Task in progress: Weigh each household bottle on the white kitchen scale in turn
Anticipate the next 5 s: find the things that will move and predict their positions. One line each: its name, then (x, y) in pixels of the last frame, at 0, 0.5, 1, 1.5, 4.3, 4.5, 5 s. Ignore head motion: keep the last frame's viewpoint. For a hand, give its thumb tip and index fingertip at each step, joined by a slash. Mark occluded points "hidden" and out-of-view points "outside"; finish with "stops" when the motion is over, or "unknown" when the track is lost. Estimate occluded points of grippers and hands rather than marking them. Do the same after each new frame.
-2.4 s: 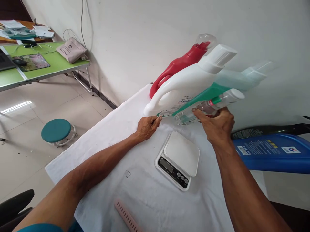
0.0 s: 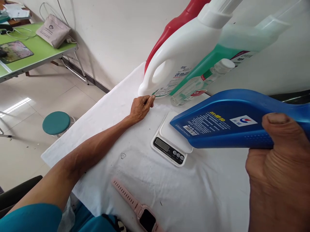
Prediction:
blue plastic bottle: (229, 121) (220, 121) (221, 121) (221, 121) (155, 87) stops
dark olive pump bottle: (293, 97) (293, 97) (293, 97) (293, 97) (284, 103) hidden hidden
left hand: (156, 93)/(149, 108) (156, 94)/(150, 108) (156, 94)/(150, 108) (159, 93)/(150, 109) (127, 70)/(122, 90) stops
right hand: (254, 109)/(270, 101) (237, 114)/(262, 113) (279, 156)/(227, 137) (230, 149)/(211, 147) (270, 97)/outside unknown

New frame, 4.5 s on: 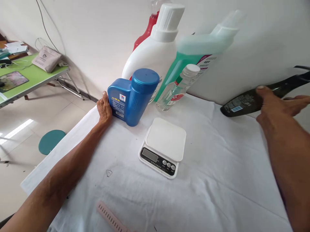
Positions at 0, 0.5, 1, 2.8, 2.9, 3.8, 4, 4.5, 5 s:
dark olive pump bottle: hidden hidden hidden (183, 122) (183, 122) (183, 122) (183, 122) (183, 122) (180, 129)
left hand: (105, 86)/(104, 105) (105, 87)/(105, 105) (104, 86)/(105, 106) (99, 89)/(103, 108) (99, 89)/(103, 108) (127, 110)/(126, 131) (127, 110)/(127, 131) (109, 105)/(114, 125) (93, 99)/(103, 116)

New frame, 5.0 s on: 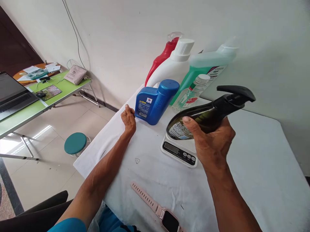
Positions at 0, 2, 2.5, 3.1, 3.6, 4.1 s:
clear bottle with white cap: (190, 94) (215, 92) (215, 120) (210, 121) stops
dark olive pump bottle: (201, 121) (147, 116) (149, 111) (150, 111) stops
left hand: (126, 102)/(132, 116) (152, 131)/(142, 115) (154, 126)/(142, 111) (153, 127)/(142, 115) (158, 130)/(154, 132) (165, 131)/(158, 141)
right hand: (183, 115)/(195, 111) (194, 97)/(211, 95) (194, 125)/(209, 120) (237, 139)/(220, 138) (230, 147)/(213, 148) (229, 147)/(211, 148)

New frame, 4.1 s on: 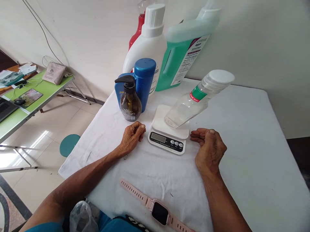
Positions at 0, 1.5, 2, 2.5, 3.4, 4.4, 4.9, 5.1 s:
clear bottle with white cap: (191, 103) (242, 71) (241, 64) (239, 59) stops
large jug of green cleaner: (183, 53) (183, 53) (183, 53) (183, 53) (183, 52) (207, 59) (209, 69) (210, 74)
right hand: (213, 128)/(196, 131) (204, 88)/(225, 85) unknown

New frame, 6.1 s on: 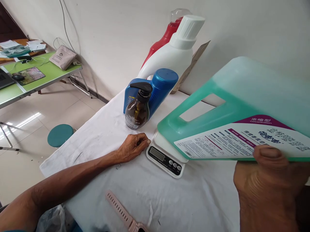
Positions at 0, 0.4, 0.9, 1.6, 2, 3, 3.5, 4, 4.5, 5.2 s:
large jug of green cleaner: (235, 117) (235, 115) (235, 115) (235, 115) (238, 118) outside outside outside (301, 98) (301, 98)
right hand: (244, 137)/(271, 128) outside/(262, 145) (237, 170)/(214, 165) (240, 171)/(216, 166) (217, 143)/(248, 133) outside outside unknown

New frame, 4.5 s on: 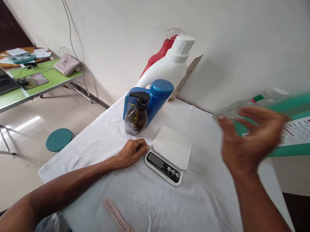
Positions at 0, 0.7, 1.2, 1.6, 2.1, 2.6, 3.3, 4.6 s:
blue plastic bottle: (152, 101) (148, 101) (160, 101) (200, 104) (211, 138) (205, 140) (209, 139) (209, 139)

